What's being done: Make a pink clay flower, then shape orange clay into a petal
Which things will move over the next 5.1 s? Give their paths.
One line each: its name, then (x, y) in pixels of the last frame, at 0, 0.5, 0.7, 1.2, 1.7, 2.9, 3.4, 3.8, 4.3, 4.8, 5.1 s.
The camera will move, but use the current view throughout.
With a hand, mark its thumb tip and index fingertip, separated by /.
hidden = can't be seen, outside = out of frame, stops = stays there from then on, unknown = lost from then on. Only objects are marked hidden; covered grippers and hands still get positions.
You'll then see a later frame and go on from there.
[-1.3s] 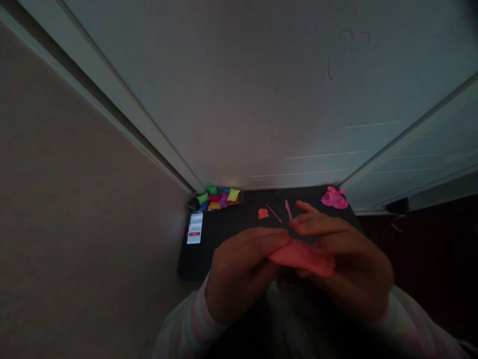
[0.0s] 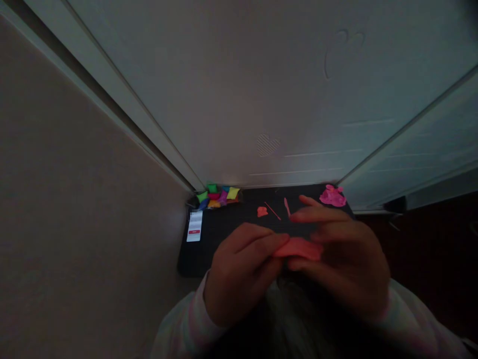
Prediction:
large flattened piece of orange clay: (297, 248) (296, 251) (289, 252) (289, 247) (289, 246) (287, 245) (284, 245) (285, 247) (278, 242) (279, 245) (282, 242)
left hand: (280, 256)/(291, 240) (280, 257)/(290, 244) (280, 258)/(288, 243) (274, 254)/(284, 238) (276, 253)/(287, 239) (278, 254)/(289, 238) (274, 252)/(285, 238) (275, 254)/(287, 240) (276, 252)/(279, 227) (269, 252)/(271, 218) (268, 251)/(271, 219)
right hand: (291, 261)/(303, 249) (290, 260)/(291, 252) (294, 258)/(303, 267) (298, 255)/(310, 260) (293, 252)/(300, 242) (291, 253)/(298, 250) (290, 251)/(288, 236) (291, 251)/(292, 239) (287, 251)/(284, 233) (286, 247)/(278, 235) (290, 246)/(295, 241)

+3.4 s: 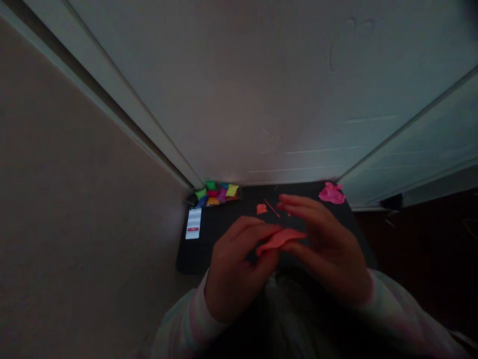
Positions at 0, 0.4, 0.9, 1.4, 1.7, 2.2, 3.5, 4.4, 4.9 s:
left hand: (272, 246)/(282, 231) (272, 248)/(284, 233) (273, 246)/(277, 221) (266, 246)/(269, 212) (266, 245)/(269, 213) (265, 245)/(266, 211) (263, 244)/(266, 213) (266, 245)/(270, 228) (263, 242)/(264, 226)
right hand: (287, 244)/(285, 230) (288, 244)/(289, 232) (284, 244)/(281, 227) (284, 241)/(275, 229) (287, 239)/(292, 234) (283, 241)/(278, 228) (284, 235)/(285, 225) (292, 237)/(306, 239) (292, 234)/(301, 235)

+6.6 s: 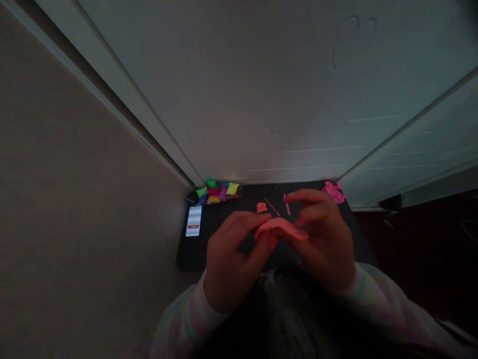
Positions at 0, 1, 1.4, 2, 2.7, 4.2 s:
large flattened piece of orange clay: (280, 228) (278, 225) (278, 226) (261, 218) (261, 221) (258, 217)
left hand: (266, 237)/(272, 221) (264, 232)/(270, 216) (263, 232)/(270, 216) (252, 220)/(252, 208) (254, 217)/(256, 213) (255, 198)/(262, 199)
right hand: (281, 228)/(285, 222) (276, 229)/(273, 218) (276, 229)/(282, 221) (271, 222)/(276, 203) (265, 217)/(257, 210) (269, 211)/(272, 220)

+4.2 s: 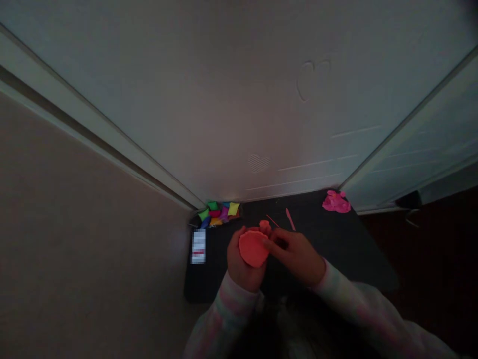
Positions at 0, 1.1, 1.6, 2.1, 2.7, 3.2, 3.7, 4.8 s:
large flattened piece of orange clay: (254, 248) (271, 277) (274, 290) (245, 274) (248, 294) (255, 296) (250, 274) (260, 281)
left hand: (249, 229)/(256, 230) (269, 268)/(285, 252) (270, 270)/(296, 281) (245, 247)/(257, 254) (250, 271)/(274, 270) (269, 275)/(290, 268) (247, 235)/(260, 241) (260, 266)/(275, 267)
right hand: (264, 241)/(269, 249) (269, 308)/(265, 318) (272, 319)/(257, 336) (256, 285)/(263, 303) (256, 321)/(281, 331) (275, 322)/(286, 335) (262, 254)/(273, 277) unknown

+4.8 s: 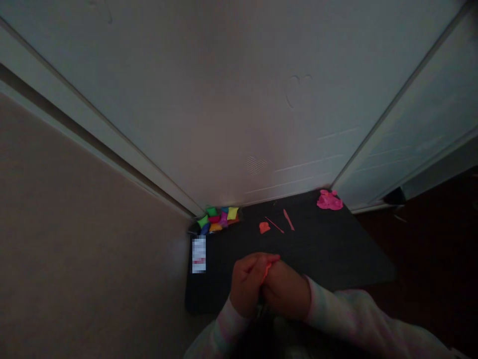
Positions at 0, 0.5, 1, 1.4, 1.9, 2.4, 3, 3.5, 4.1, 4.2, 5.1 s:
large flattened piece of orange clay: (267, 271) (233, 252) (257, 247) (264, 266) (263, 247) (264, 247) (266, 248) (266, 247) (267, 254) stops
left hand: (265, 257)/(279, 257) (227, 233)/(235, 233) (259, 265)/(240, 229) (254, 270)/(254, 249) (258, 252)/(263, 248) (257, 247)/(262, 262) (255, 247)/(257, 253) (255, 246)/(255, 254) (258, 248)/(258, 241) (257, 248)/(257, 239) (259, 250)/(251, 234)

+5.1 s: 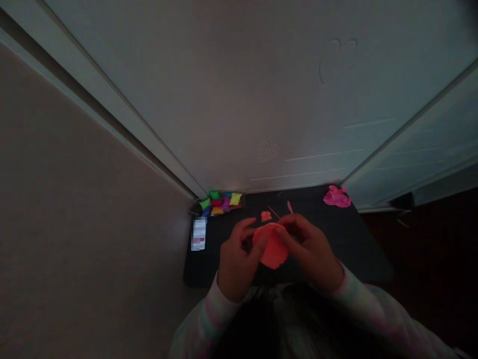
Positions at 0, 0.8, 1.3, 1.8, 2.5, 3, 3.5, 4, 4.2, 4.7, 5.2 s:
large flattened piece of orange clay: (271, 246) (274, 243) (273, 240) (271, 246) (276, 264) (279, 274) (273, 263) (274, 251) (273, 246) (276, 256) (277, 251)
left hand: (264, 238)/(256, 221) (264, 236)/(261, 227) (262, 237)/(260, 229) (261, 239)/(259, 226) (265, 265)/(264, 245) (267, 281)/(267, 269) (257, 265)/(257, 247) (262, 255)/(259, 237) (262, 250)/(264, 239) (262, 249)/(267, 238) (262, 251)/(272, 239)
right hand: (277, 233)/(275, 229) (275, 234)/(273, 230) (280, 231)/(279, 226) (277, 238)/(273, 233) (296, 264)/(283, 257) (297, 265)/(293, 269) (293, 257)/(284, 247) (295, 249)/(283, 242) (289, 245)/(278, 237) (281, 244)/(276, 235) (282, 248)/(274, 243)

